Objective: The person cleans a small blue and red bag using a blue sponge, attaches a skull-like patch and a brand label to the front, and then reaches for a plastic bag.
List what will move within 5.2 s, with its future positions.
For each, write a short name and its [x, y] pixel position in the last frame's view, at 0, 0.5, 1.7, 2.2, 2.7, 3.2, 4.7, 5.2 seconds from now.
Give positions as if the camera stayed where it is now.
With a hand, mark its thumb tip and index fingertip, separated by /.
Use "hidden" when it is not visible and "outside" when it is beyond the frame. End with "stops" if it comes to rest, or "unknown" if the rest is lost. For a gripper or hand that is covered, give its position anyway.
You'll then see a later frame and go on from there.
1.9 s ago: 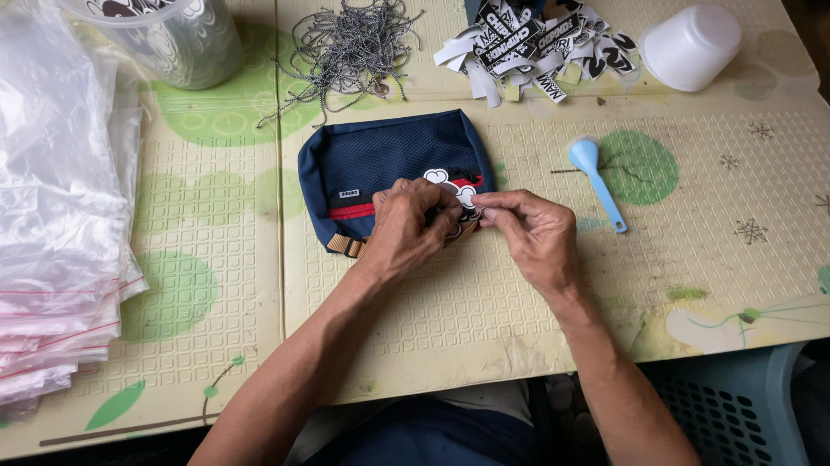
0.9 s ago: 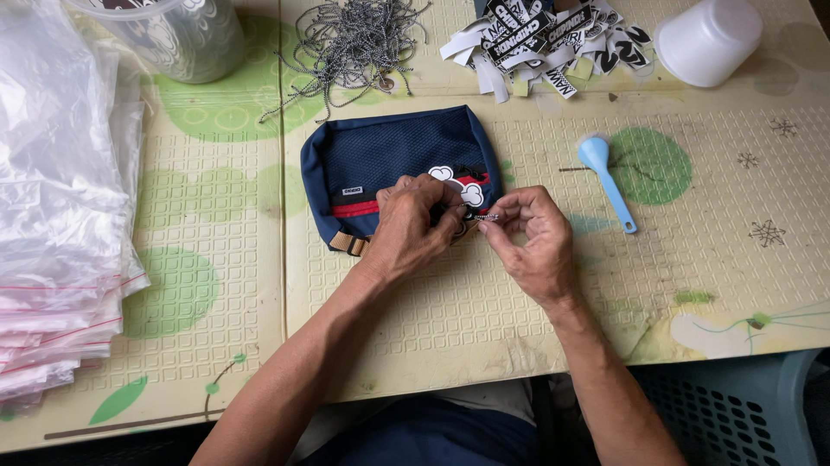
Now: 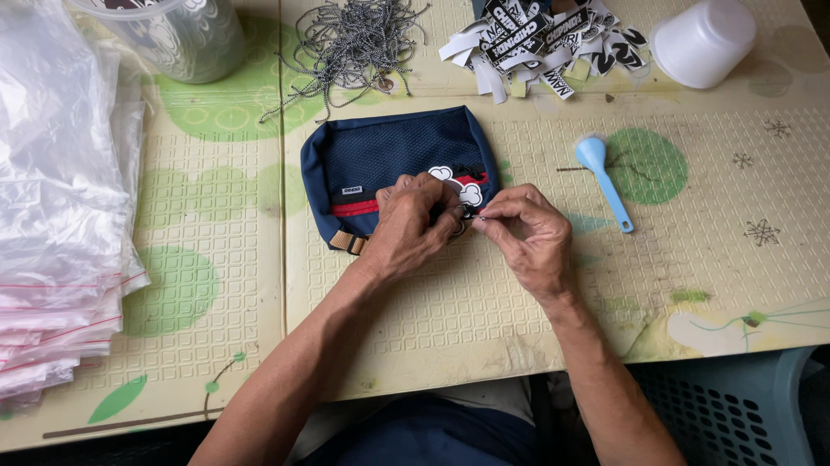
left hand: [455, 213]/[454, 211] [456, 212]/[452, 210] [453, 212]/[449, 207] [451, 207]/[446, 208] [456, 204]/[451, 202] [452, 201]/[445, 188] [457, 204]/[449, 192] [456, 211]/[447, 184]

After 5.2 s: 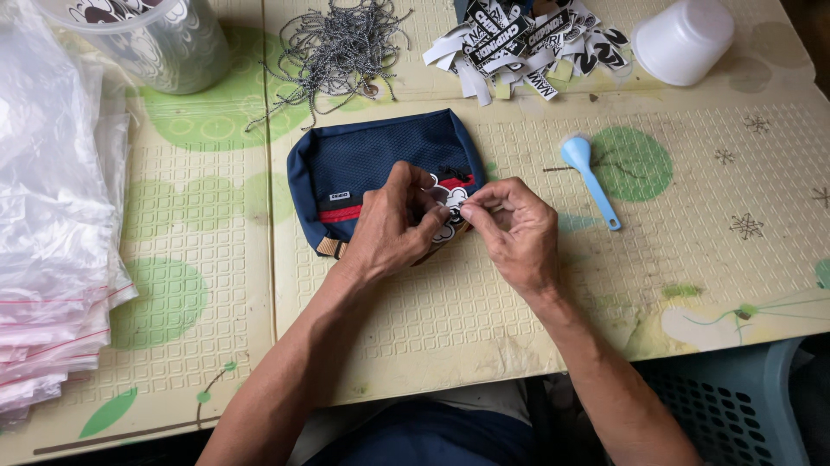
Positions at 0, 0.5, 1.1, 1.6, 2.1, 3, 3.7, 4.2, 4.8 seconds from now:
left hand: [442, 214]/[432, 187] [444, 214]/[437, 187] [439, 210]/[431, 188] [443, 209]/[432, 193] [440, 209]/[435, 191] [448, 213]/[440, 196] [448, 201]/[438, 187] [450, 229]/[449, 207] [441, 221]/[444, 204]
right hand: [464, 207]/[473, 200] [463, 198]/[468, 191] [450, 209]/[456, 194] [451, 208]/[457, 194] [456, 211]/[455, 194] [447, 210]/[445, 205] [451, 203]/[450, 207] [461, 206]/[461, 205] [452, 190]/[451, 192]

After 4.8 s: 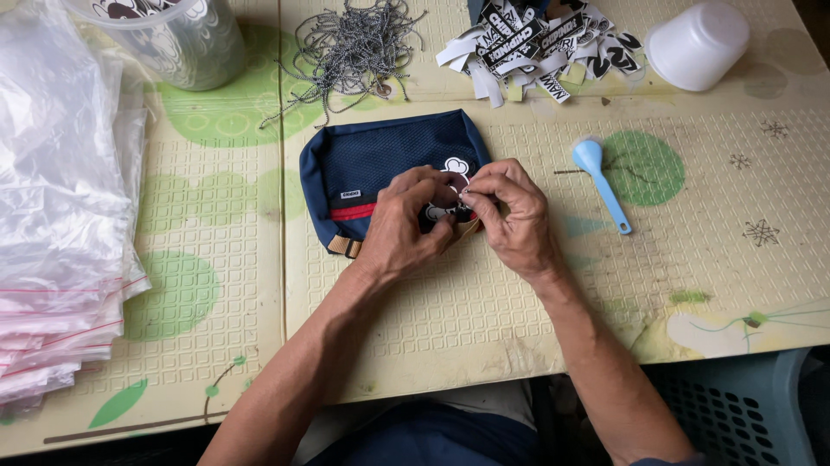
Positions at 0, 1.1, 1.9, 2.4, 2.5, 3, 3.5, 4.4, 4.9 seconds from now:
skull-and-crossbones tag: [451, 190] [448, 186] [439, 204] [442, 199] [436, 194] [449, 187] [457, 196] [444, 207] [444, 207]
left hand: [452, 221]/[456, 203] [463, 219]/[456, 207] [447, 223]/[436, 175] [441, 182]/[445, 163] [431, 185]/[442, 150] [437, 192]/[428, 162] [436, 187]/[429, 144] [407, 155]/[403, 141] [329, 165]/[326, 163]
right hand: [464, 190]/[463, 191] [468, 204]/[470, 208] [480, 191]/[485, 197] [464, 188]/[462, 185] [453, 186]/[454, 186] [470, 182]/[467, 176] [484, 162]/[463, 143] [514, 123]/[512, 123] [556, 29]/[550, 28]

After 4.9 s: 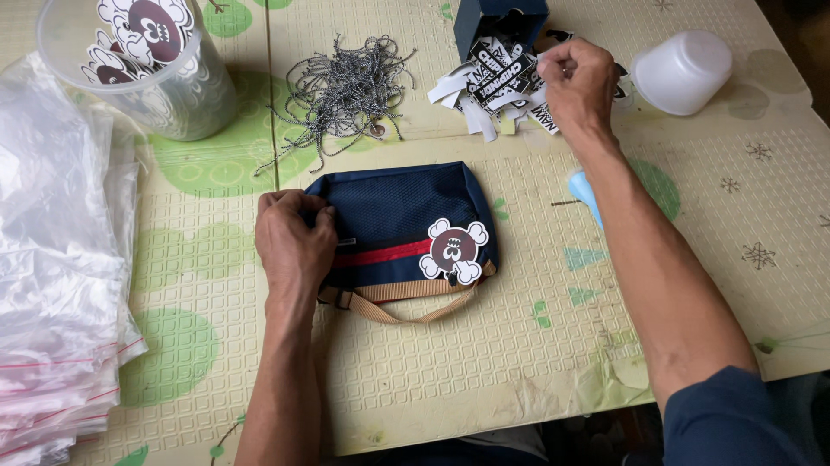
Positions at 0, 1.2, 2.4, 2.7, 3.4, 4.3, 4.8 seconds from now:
black CHIPINDA label: hidden [408, 201] [394, 214] [389, 228] [385, 234] [390, 233] [384, 240]
left hand: [327, 211]/[324, 209] [369, 205]/[365, 188] [349, 212]/[360, 199] [302, 189]/[276, 180] [372, 244]/[367, 221] [367, 229]/[358, 205] [346, 208]/[343, 190]
right hand: [547, 66]/[540, 66] [446, 200]/[440, 186] [420, 227]/[410, 211] [415, 232]/[405, 221] [406, 242]/[405, 229] [480, 210]/[480, 194] [484, 214]/[484, 193]

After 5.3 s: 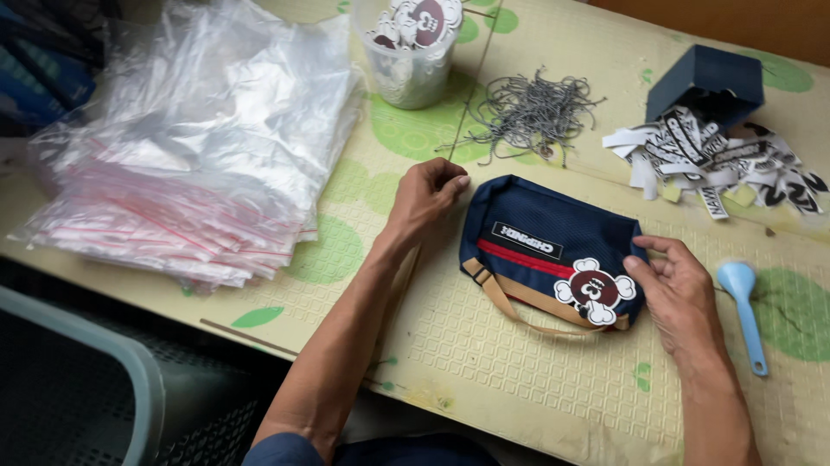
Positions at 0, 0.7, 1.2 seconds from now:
left hand: [467, 178]/[467, 181] [315, 79]/[295, 87] [200, 137]/[152, 117]
right hand: [629, 258]/[636, 240] [636, 264]/[645, 247] [632, 273]/[643, 255]

